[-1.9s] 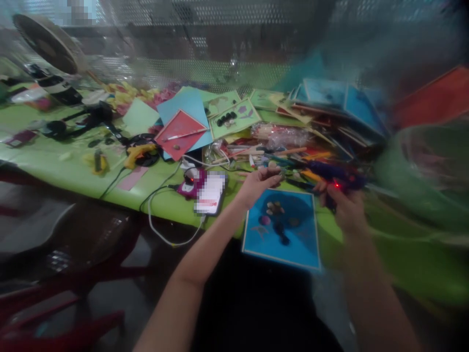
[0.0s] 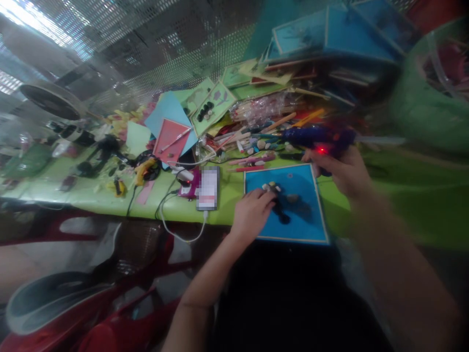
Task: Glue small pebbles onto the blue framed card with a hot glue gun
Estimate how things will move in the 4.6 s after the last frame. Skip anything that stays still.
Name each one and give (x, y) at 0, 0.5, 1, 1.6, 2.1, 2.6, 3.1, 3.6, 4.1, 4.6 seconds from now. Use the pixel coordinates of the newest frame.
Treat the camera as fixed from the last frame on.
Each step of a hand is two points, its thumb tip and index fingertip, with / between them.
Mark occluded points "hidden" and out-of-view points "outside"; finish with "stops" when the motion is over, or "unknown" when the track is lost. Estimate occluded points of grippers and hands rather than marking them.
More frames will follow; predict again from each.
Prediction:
dark blue hot glue gun: (322, 138) (322, 138) (321, 139) (321, 139) (320, 138) (318, 139) (321, 139) (307, 149) (302, 155) (299, 156)
black pebble: (278, 210) (278, 210) (278, 210) (278, 210) (279, 204) (278, 206) (272, 187) (261, 156) (258, 159) (260, 160)
left hand: (271, 202)/(274, 198) (272, 201)/(274, 201) (273, 202)/(275, 201) (269, 210)/(280, 206) (276, 212)/(280, 209) (277, 211)/(276, 209) (268, 187)/(272, 183) (262, 161)/(264, 152) stops
right hand: (309, 153)/(309, 158) (309, 154)/(310, 160) (307, 154)/(308, 159) (307, 155)/(309, 161) (307, 153)/(308, 160) (305, 154)/(309, 161) (308, 155)/(309, 159) (298, 163)/(299, 168) (294, 168)/(299, 172) (289, 169)/(299, 174)

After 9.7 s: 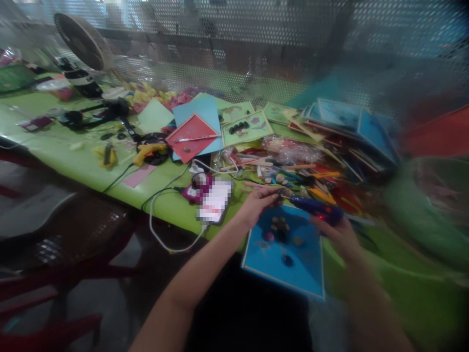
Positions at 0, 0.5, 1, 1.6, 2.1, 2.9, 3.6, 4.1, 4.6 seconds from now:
dark blue hot glue gun: (317, 208) (320, 207) (341, 202) (343, 199) (341, 199) stops
black pebble: (281, 195) (280, 196) (285, 196) (288, 247) (285, 246) (284, 244) (283, 245) (284, 244) hidden
left hand: (282, 197)/(282, 189) (280, 194)/(281, 189) (285, 199)/(284, 193) (278, 248)/(295, 252) (274, 248)/(290, 253) (276, 245)/(285, 248) (275, 245)/(283, 248) (278, 249)/(286, 249) (289, 263)/(290, 259)
right hand: (310, 219)/(313, 221) (311, 218)/(314, 221) (327, 210)/(327, 216) (332, 209)/(329, 214) (329, 207)/(325, 211) (329, 210)/(328, 215) stops

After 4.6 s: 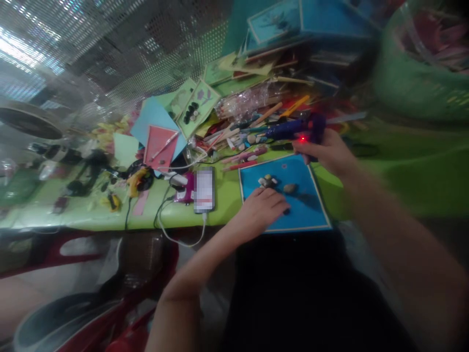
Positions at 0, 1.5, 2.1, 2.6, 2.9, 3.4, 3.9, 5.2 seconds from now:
dark blue hot glue gun: (299, 128) (292, 141) (290, 149) (293, 145) (293, 147) (291, 149) stops
black pebble: (286, 209) (251, 161) stops
left hand: (285, 212)/(287, 207) (249, 160)/(251, 155) (250, 162)/(252, 153) stops
right hand: (288, 145)/(299, 149) (284, 157)/(293, 161) (282, 164)/(289, 163) (284, 161)/(293, 160) (285, 164)/(295, 163) (283, 166)/(292, 164) stops

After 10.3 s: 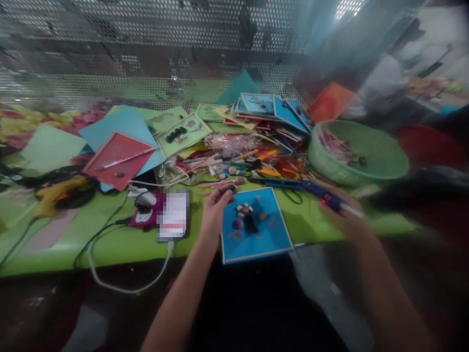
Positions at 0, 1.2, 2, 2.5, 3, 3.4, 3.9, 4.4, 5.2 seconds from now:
dark blue hot glue gun: hidden (331, 200) (318, 200) (322, 203) stops
black pebble: (232, 189) (238, 193) (258, 205) (266, 223) (273, 230) (262, 236) stops
left hand: (232, 191)/(232, 186) (238, 195)/(237, 189) (256, 206)/(258, 203) (265, 224)/(269, 221) (246, 238)/(255, 233) (223, 238)/(229, 236) (222, 239)/(226, 235) (223, 240)/(226, 235) (230, 241)/(233, 240)

